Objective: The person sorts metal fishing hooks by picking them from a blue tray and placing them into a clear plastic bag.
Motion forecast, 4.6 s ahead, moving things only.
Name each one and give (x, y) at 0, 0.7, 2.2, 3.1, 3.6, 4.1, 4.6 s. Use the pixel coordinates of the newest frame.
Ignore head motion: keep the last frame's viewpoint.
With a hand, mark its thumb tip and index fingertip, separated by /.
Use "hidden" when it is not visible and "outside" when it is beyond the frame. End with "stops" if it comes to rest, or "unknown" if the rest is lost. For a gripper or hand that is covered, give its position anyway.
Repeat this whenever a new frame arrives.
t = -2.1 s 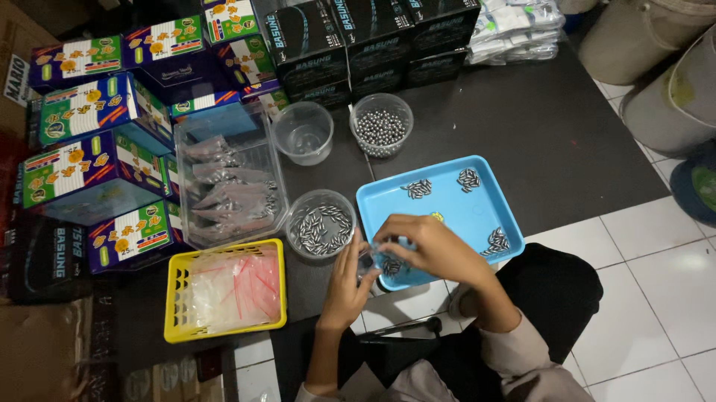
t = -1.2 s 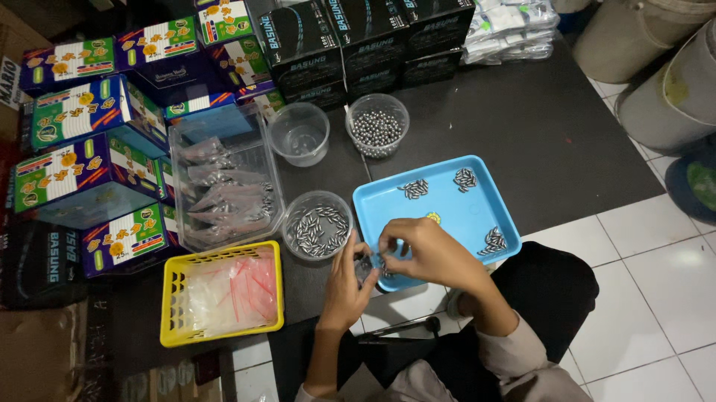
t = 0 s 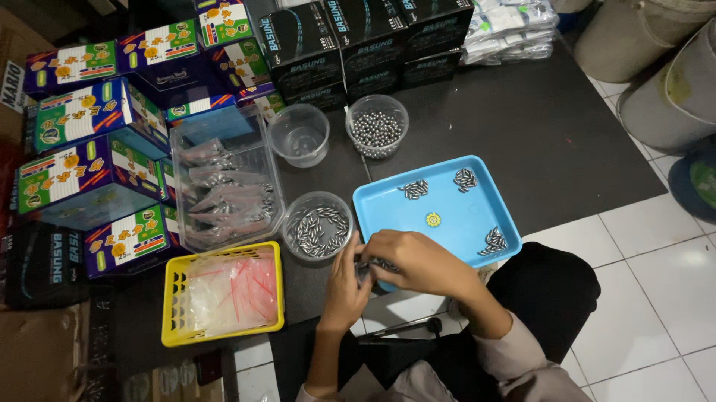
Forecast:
left hand: (371, 269)/(353, 232) (373, 267)/(354, 234) (374, 272)/(358, 236) (375, 267)/(359, 240) (365, 273)/(361, 253) (380, 280)/(366, 253) (376, 269)/(372, 252)
right hand: (375, 269)/(364, 262) (404, 266)/(412, 262) (381, 274)/(385, 271) (405, 271)/(413, 271) (363, 284)/(359, 279) (379, 269)/(376, 266) (399, 260)/(404, 259)

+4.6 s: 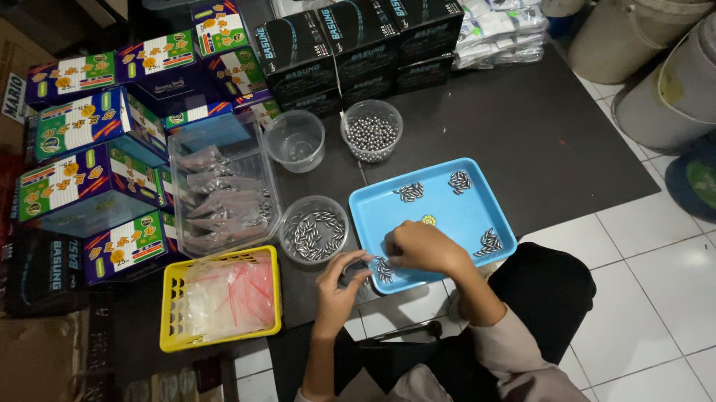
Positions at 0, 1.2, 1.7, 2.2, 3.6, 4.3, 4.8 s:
left hand: (371, 270)/(367, 254) (364, 269)/(360, 244) stops
right hand: (395, 262)/(400, 261) (366, 262)/(364, 257) (379, 254)/(377, 247) (368, 248)/(369, 245) (357, 274)/(361, 267) (386, 265)/(388, 263) (365, 269)/(362, 261)

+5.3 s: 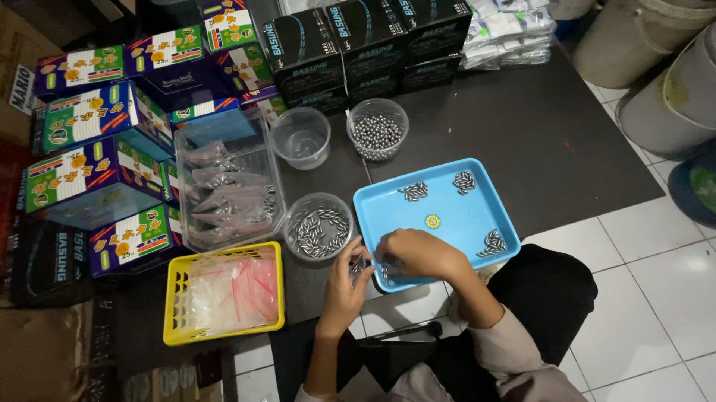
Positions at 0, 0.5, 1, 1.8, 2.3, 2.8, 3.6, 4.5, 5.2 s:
left hand: (370, 267)/(358, 238) (370, 267)/(358, 238) (367, 269)/(359, 241) (369, 267)/(357, 239) (370, 274)/(365, 240) (377, 272)/(366, 264) (379, 273)/(367, 267) (379, 271)/(367, 262) (365, 275)/(364, 253)
right hand: (389, 272)/(388, 266) (393, 274)/(394, 266) (365, 272)/(365, 262) (393, 270)/(401, 261) (375, 276)/(381, 273) (400, 262)/(395, 256) (383, 271)/(387, 263) (402, 261)/(390, 255) (366, 274)/(368, 269)

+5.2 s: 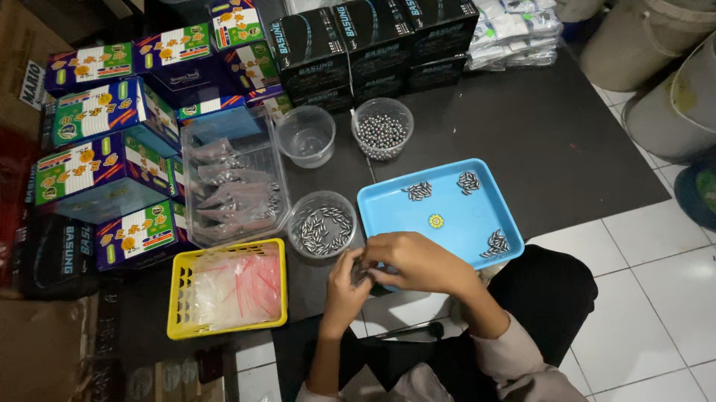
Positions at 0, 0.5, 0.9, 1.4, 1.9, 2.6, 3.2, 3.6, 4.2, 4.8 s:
left hand: (368, 274)/(367, 252) (380, 268)/(369, 256) (379, 268)/(371, 255) (381, 267)/(370, 253) (381, 267)/(368, 254) (382, 268)/(369, 253) (380, 265)/(366, 252) (370, 271)/(363, 247) (380, 266)/(368, 252) (372, 269)/(364, 249)
right hand: (369, 272)/(371, 268) (398, 273)/(398, 269) (378, 261)/(381, 258) (397, 270)/(396, 263) (396, 271)/(396, 265) (401, 274)/(400, 265) (389, 276)/(391, 271) (372, 272)/(360, 258) (393, 279)/(395, 273) (370, 272)/(361, 264)

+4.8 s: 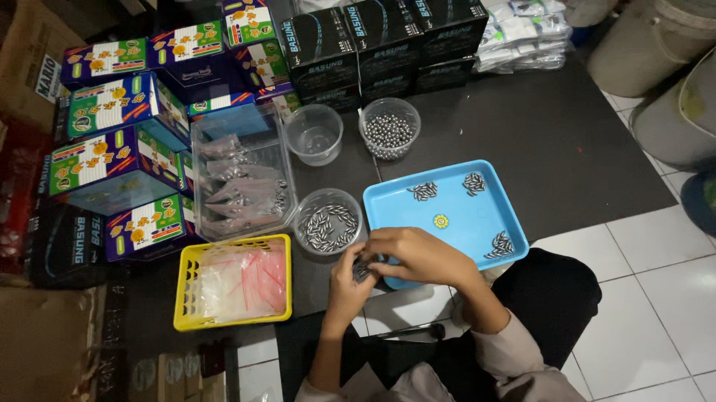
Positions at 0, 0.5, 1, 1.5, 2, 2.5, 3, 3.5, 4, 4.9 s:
clear plastic zip bag: (361, 269) (361, 267) (361, 268) (370, 256) (410, 227) (403, 239) (406, 244) stops
bunch of small metal fishing pieces: hidden (395, 272) (362, 268) (369, 267) hidden hidden hidden hidden hidden hidden
left hand: (376, 265)/(368, 245) (383, 265)/(372, 249) (377, 263)/(369, 245) (363, 259)/(362, 233) (410, 235)/(421, 200) (413, 243)/(408, 221) (415, 241)/(408, 224) (415, 243)/(404, 231) (412, 243)/(399, 235) (415, 243)/(401, 228)
right hand: (374, 268)/(365, 260) (405, 275)/(409, 269) (374, 265)/(370, 259) (392, 257)/(391, 250) (430, 243)/(421, 205) (421, 238)/(413, 205) (421, 239)/(420, 219) (424, 243)/(431, 228) stops

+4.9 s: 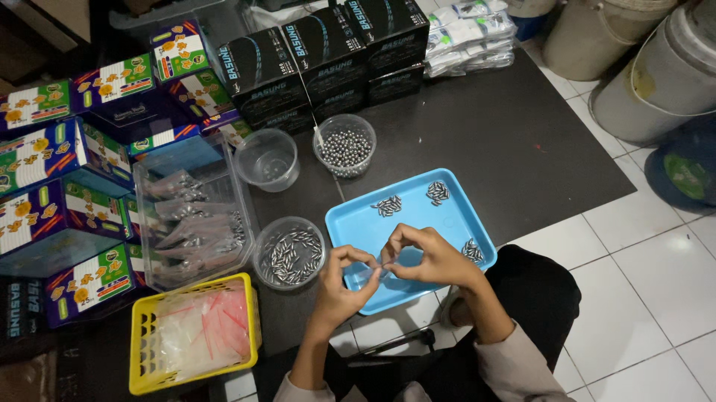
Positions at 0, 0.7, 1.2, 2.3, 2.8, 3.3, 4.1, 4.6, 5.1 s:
clear plastic zip bag: (378, 270) (383, 273) (339, 274) (216, 199) stops
clear plastic zip bag: hidden hidden hidden hidden hidden (161, 351) (235, 348) (318, 307) (339, 316)
bunch of small metal fishing pieces: hidden (377, 282) (312, 294) (182, 209) hidden hidden hidden hidden hidden
left hand: (379, 269)/(362, 257) (365, 282)/(343, 285) (249, 298)/(242, 276) (178, 242)/(178, 229) (147, 303)/(152, 289) (152, 349)/(152, 322) (201, 329)/(192, 337) (319, 301)/(304, 292) (345, 297)/(345, 296)
right hand: (387, 269)/(396, 255) (400, 265)/(417, 257) (320, 270)/(331, 271) (126, 237)/(114, 223) unknown

